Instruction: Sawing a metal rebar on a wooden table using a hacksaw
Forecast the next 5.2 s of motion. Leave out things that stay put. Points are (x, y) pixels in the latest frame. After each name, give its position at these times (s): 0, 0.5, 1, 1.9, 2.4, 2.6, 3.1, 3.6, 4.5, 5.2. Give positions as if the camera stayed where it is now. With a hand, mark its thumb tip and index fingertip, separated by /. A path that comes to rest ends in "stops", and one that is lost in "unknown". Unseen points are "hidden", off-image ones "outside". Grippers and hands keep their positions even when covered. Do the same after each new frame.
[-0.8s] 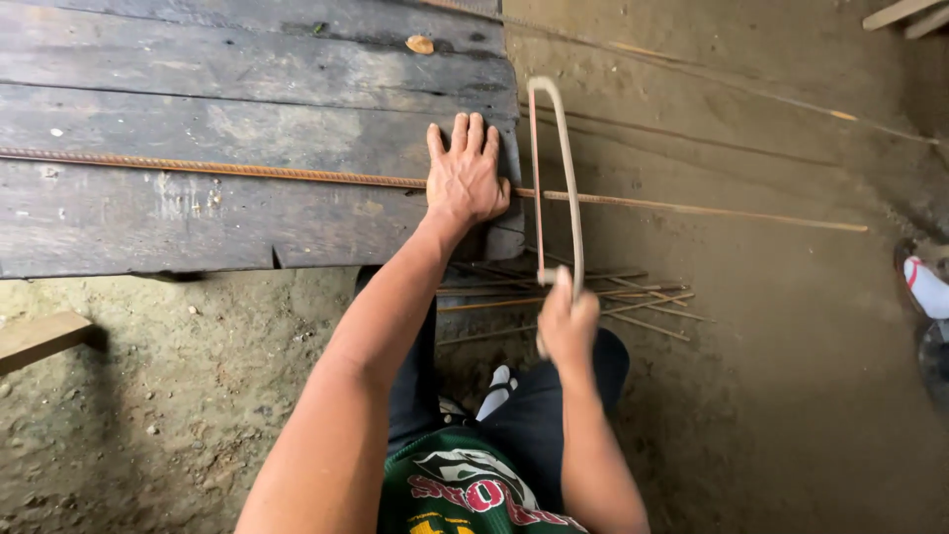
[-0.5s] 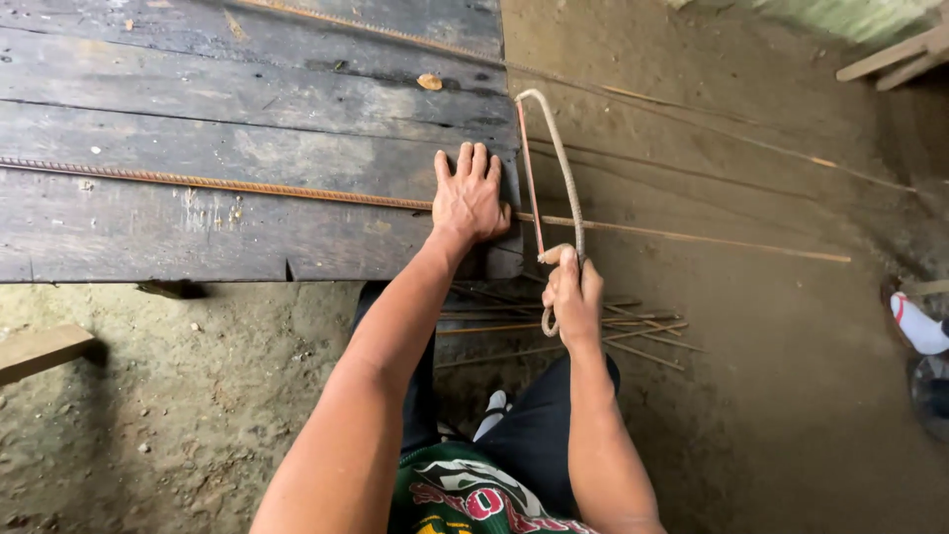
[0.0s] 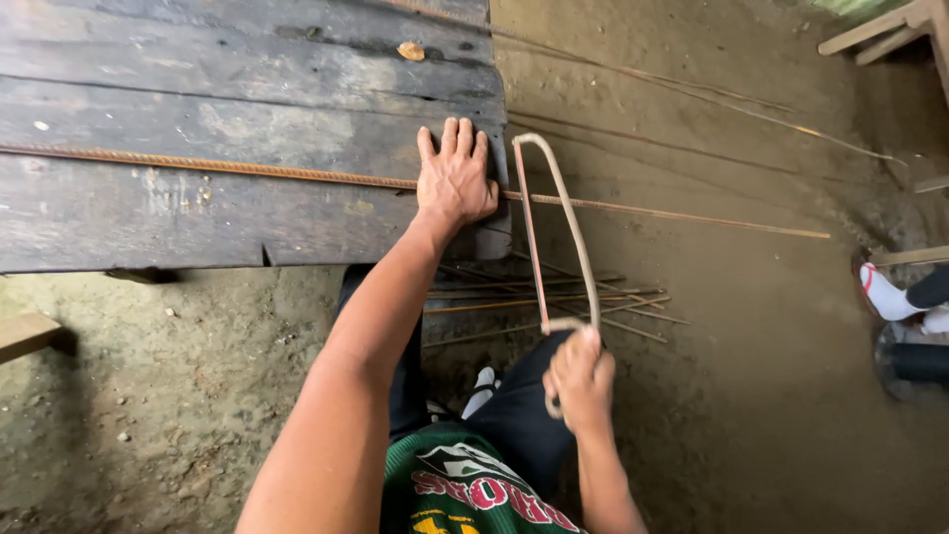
hacksaw with bent rebar frame: (558, 252) (542, 169) (543, 171) (546, 199) (542, 159) (545, 215) (552, 165) (546, 206) (550, 173) (543, 145)
right hand: (591, 327)/(561, 371) (570, 221)/(547, 270) (576, 234)/(551, 275) (566, 266)/(539, 312) (558, 233)/(524, 277) (558, 296)/(544, 316) (567, 227)/(546, 254) (550, 299)/(527, 329) (552, 265)/(521, 287) (538, 243)/(515, 268)

